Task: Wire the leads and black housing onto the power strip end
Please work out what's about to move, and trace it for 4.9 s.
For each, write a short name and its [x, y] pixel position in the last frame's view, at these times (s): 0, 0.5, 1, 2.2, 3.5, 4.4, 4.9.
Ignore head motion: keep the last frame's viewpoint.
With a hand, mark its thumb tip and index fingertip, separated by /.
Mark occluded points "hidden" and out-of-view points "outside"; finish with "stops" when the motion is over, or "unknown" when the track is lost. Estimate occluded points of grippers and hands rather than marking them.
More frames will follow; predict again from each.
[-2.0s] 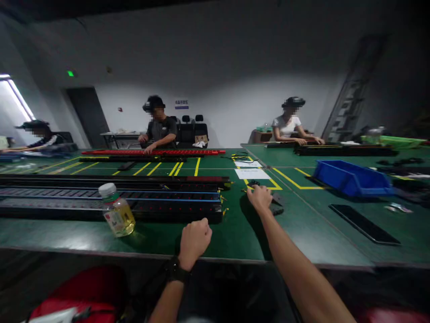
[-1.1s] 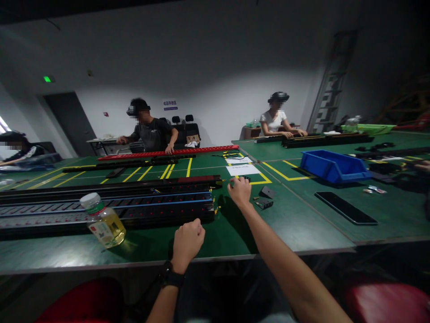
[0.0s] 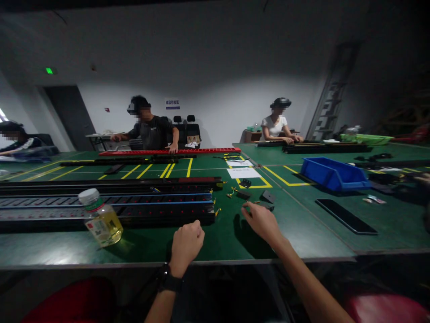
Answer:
right hand: [244, 208]/[243, 208] [249, 224]/[248, 226] stops

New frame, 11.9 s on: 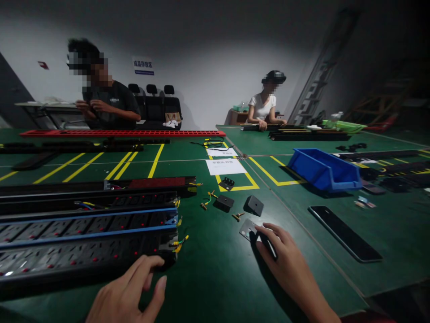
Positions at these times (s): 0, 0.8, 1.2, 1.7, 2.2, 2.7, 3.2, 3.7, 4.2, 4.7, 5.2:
black terminal housing with flat plate: [252, 231] [252, 231] [252, 232] [252, 233] [252, 233] [251, 233] [252, 232] [246, 243] [227, 258] [231, 260] [217, 263]
small brass terminal pin: [236, 217] [209, 223] [191, 226] [190, 233] [189, 239] [188, 244] [188, 243] [189, 246] [188, 246] [190, 247] [193, 248]
left hand: [166, 272]/[168, 261] [240, 223]/[241, 222] [188, 228]/[191, 232] [174, 237]/[178, 244] [184, 239]/[181, 243] [181, 246]/[188, 245] [179, 241]/[184, 243] [179, 242]/[185, 245] [182, 247]/[186, 247] [187, 253]/[186, 245] [188, 253]/[182, 248]
right hand: [260, 240]/[255, 228] [263, 242]/[254, 227] [260, 244]/[254, 228] [260, 243]/[255, 228] [260, 244]/[255, 229] [260, 244]/[255, 228] [261, 243]/[257, 235] [254, 255]/[251, 249] [238, 274]/[236, 270] [237, 274]/[234, 270] [229, 283]/[220, 276]

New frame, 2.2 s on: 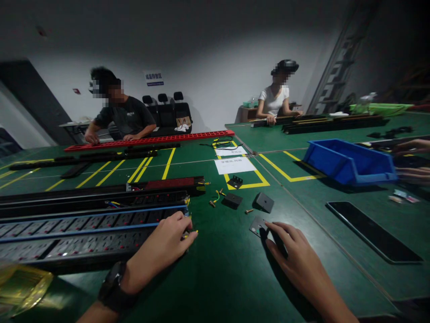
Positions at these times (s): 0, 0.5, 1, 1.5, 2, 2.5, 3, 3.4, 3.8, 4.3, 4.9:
black terminal housing with flat plate: [260, 229] [260, 229] [262, 228] [256, 239] [237, 252] [242, 254] [230, 257] [219, 252] [203, 247] [198, 242] [198, 240]
small brass terminal pin: [198, 232] [197, 238] [197, 236] [198, 239] [198, 239] [200, 240] [202, 241] [200, 240] stops
left hand: [193, 232]/[191, 236] [191, 238]/[197, 238] [189, 234]/[193, 237] [189, 235]/[194, 238] [191, 239]/[195, 240] [196, 245]/[195, 238] [197, 246]/[192, 241] [194, 243]/[190, 243] [201, 252]/[190, 245] [192, 244]/[190, 245] [189, 241]/[189, 243]
right hand: [268, 239]/[263, 225] [268, 239]/[264, 224] [269, 239]/[266, 231] [261, 250]/[259, 244] [245, 266]/[242, 262] [244, 266]/[241, 263] [236, 274]/[227, 267] [219, 254]/[221, 263] [208, 258]/[209, 259] [210, 266]/[192, 255] [210, 264]/[199, 257]

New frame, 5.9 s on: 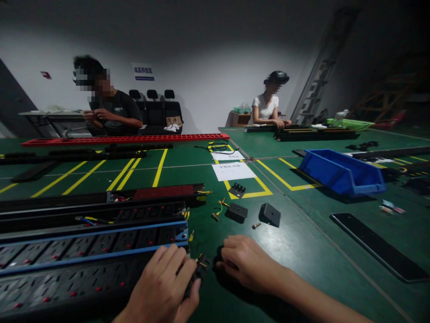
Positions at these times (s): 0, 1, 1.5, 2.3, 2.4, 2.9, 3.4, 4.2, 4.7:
black terminal housing with flat plate: [202, 266] [203, 265] [202, 266] [200, 271] [199, 277] [199, 272] stops
short yellow-green lead wire: [218, 212] [218, 212] [218, 212] [218, 212] [213, 215] [205, 222] [201, 222] [201, 231] [202, 240]
left hand: [190, 272]/[195, 274] [188, 274]/[198, 275] [188, 272]/[193, 282] [194, 271]/[196, 266] [196, 259]/[196, 252] [191, 223]/[194, 219] [196, 229]/[197, 226] [199, 230]/[198, 232] [199, 227]/[198, 230]
right hand: [221, 263]/[229, 268] [225, 250]/[221, 245] [251, 222]/[250, 219] [227, 225]/[217, 220] [222, 219]/[210, 213] [208, 220]/[207, 222] [207, 224]/[200, 221] [209, 232]/[198, 231] [220, 216]/[218, 211]

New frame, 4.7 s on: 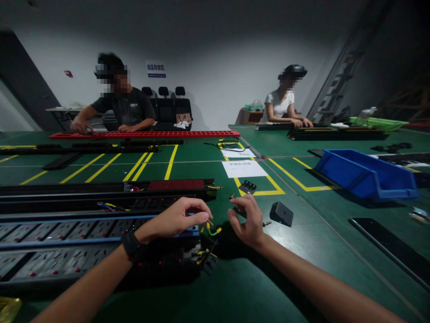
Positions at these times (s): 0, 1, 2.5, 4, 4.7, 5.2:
short yellow-green lead wire: [214, 231] [215, 209] [208, 212] [211, 207] [211, 211] [207, 212]
left hand: [212, 218]/[209, 221] [208, 217]/[207, 214] [207, 212]/[205, 217] [203, 216]/[203, 217] [201, 219]/[201, 220] [202, 219]/[199, 221]
right hand: [231, 210]/[229, 204] [224, 200]/[226, 216] [223, 202]/[224, 218] stops

